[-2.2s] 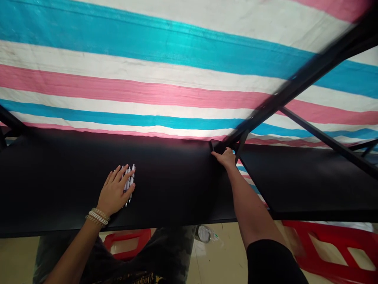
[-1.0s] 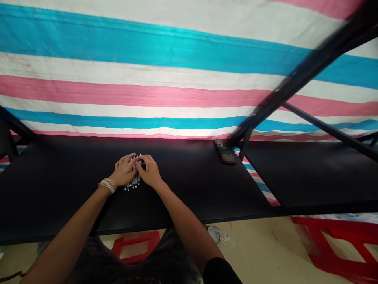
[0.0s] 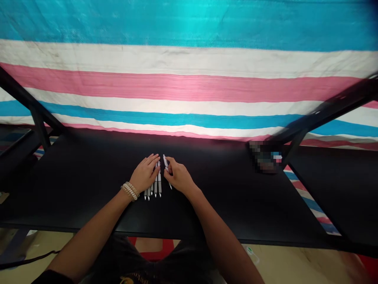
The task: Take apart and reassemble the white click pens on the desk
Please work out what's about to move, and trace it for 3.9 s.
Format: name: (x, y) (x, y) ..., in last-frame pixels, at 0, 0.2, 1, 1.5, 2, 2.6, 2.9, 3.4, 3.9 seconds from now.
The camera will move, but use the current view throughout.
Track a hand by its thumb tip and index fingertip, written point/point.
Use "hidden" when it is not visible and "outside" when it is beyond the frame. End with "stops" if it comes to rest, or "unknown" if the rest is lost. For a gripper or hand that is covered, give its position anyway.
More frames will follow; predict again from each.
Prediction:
white click pen: (167, 170) (168, 170) (156, 162) (155, 159) (154, 156) (155, 158) (152, 154) (156, 159) (156, 159)
left hand: (159, 167)/(162, 157) (159, 165)/(162, 155) (152, 153)/(155, 155) (146, 150)/(149, 152) (144, 149)/(146, 151) (146, 150)/(147, 151) (141, 147)/(143, 150) (147, 150)/(149, 152) (147, 150)/(149, 153)
right hand: (165, 170)/(164, 159) (167, 170)/(167, 156) (163, 163)/(163, 172) (164, 162)/(161, 163) (165, 161)/(164, 157) (164, 164)/(163, 156) (173, 161)/(165, 156) (166, 165)/(161, 159) (167, 165)/(165, 161)

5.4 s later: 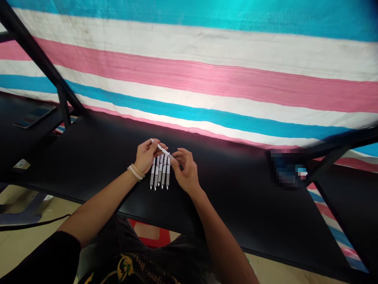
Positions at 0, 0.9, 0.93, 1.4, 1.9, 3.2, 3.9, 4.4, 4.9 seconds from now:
white click pen: (164, 151) (141, 152) (140, 152) (131, 144) hidden (147, 141) stops
white click pen: (168, 171) (168, 171) (168, 171) (168, 171) (169, 170) (166, 152) stops
left hand: (159, 140)/(160, 143) (134, 132)/(137, 140) (133, 131)/(137, 139) (124, 123)/(131, 126) unknown
right hand: (174, 159)/(176, 153) (170, 160)/(170, 154) (171, 160)/(170, 154) (174, 158)/(173, 155) (169, 176)/(168, 175) (176, 154)/(172, 157) (177, 155)/(177, 151) (178, 154)/(177, 151) (176, 156)/(177, 150)

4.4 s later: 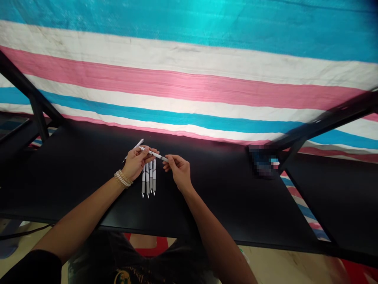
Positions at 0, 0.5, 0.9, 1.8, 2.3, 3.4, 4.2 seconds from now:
white click pen: (156, 155) (156, 155) (155, 156) (157, 157) (156, 156) (125, 155) (119, 138)
left hand: (149, 147)/(150, 149) (148, 147)/(150, 149) (149, 148)/(151, 149) (150, 148)/(151, 150) (149, 147)/(150, 149) (117, 133)/(122, 139) (119, 131)/(119, 134)
right hand: (167, 159)/(165, 155) (164, 161)/(165, 154) (163, 161)/(164, 152) (167, 163)/(165, 156) (167, 161)/(171, 153) (164, 161)/(166, 156) (154, 185)/(154, 187)

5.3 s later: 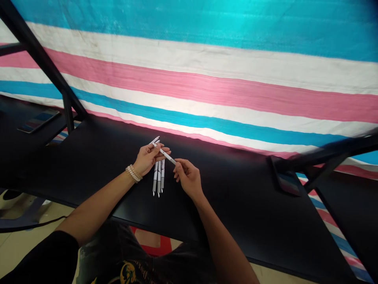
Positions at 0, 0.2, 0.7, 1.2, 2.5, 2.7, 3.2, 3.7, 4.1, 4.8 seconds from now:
white click pen: (167, 156) (167, 156) (168, 155) (167, 155) (169, 158) (169, 156) (169, 157) (154, 159) (126, 147) (135, 135)
left hand: (161, 145)/(164, 146) (161, 144)/(162, 146) (160, 144)/(162, 146) (161, 145)/(162, 146) (163, 148)/(163, 149) (161, 146)/(161, 148) (162, 146)/(162, 148) (150, 138)/(154, 144) (117, 125)/(123, 130) (136, 130)/(135, 134)
right hand: (176, 163)/(174, 162) (177, 163)/(173, 161) (178, 162)/(176, 158) (177, 162)/(175, 160) (180, 164)/(182, 156) (180, 164)/(181, 157) (179, 163)/(182, 156) (181, 162)/(182, 157) (177, 162)/(178, 160) (162, 184)/(162, 183)

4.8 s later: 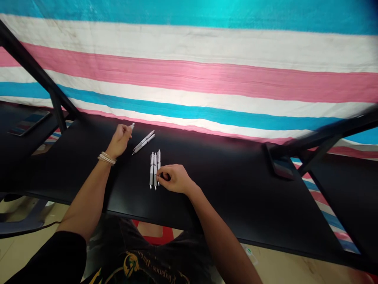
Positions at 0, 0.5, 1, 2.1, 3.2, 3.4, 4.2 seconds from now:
white click pen: (128, 131) (145, 140) stops
white click pen: (158, 166) (166, 159) (162, 152) (162, 150) (166, 151) (166, 153) (163, 153)
left hand: (128, 125)/(128, 130) (142, 136)/(141, 134) (154, 141)/(157, 141) stops
right hand: (159, 177)/(159, 176) (166, 169)/(164, 167) (172, 155)/(169, 156) (171, 155)/(171, 149) (173, 158)/(171, 148) (176, 157)/(173, 150) (173, 156)/(176, 150)

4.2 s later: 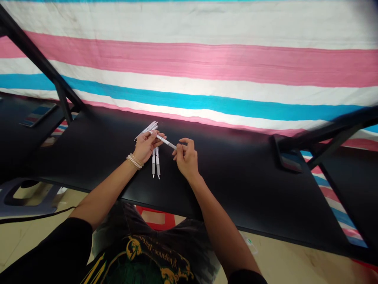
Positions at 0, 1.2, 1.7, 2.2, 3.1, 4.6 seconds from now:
white click pen: (165, 141) (114, 134) (147, 126) (140, 128) stops
white click pen: (158, 162) (158, 162) (157, 160) (166, 151) (167, 140) (168, 141)
left hand: (157, 130)/(158, 132) (98, 117)/(106, 121) (144, 114)/(143, 120) (148, 142)/(143, 127) (162, 131)/(163, 130) (162, 134)/(161, 135)
right hand: (176, 146)/(179, 140) (172, 147)/(172, 144) (158, 173)/(159, 172) (167, 161)/(165, 159) (173, 148)/(170, 146) (175, 146)/(177, 139)

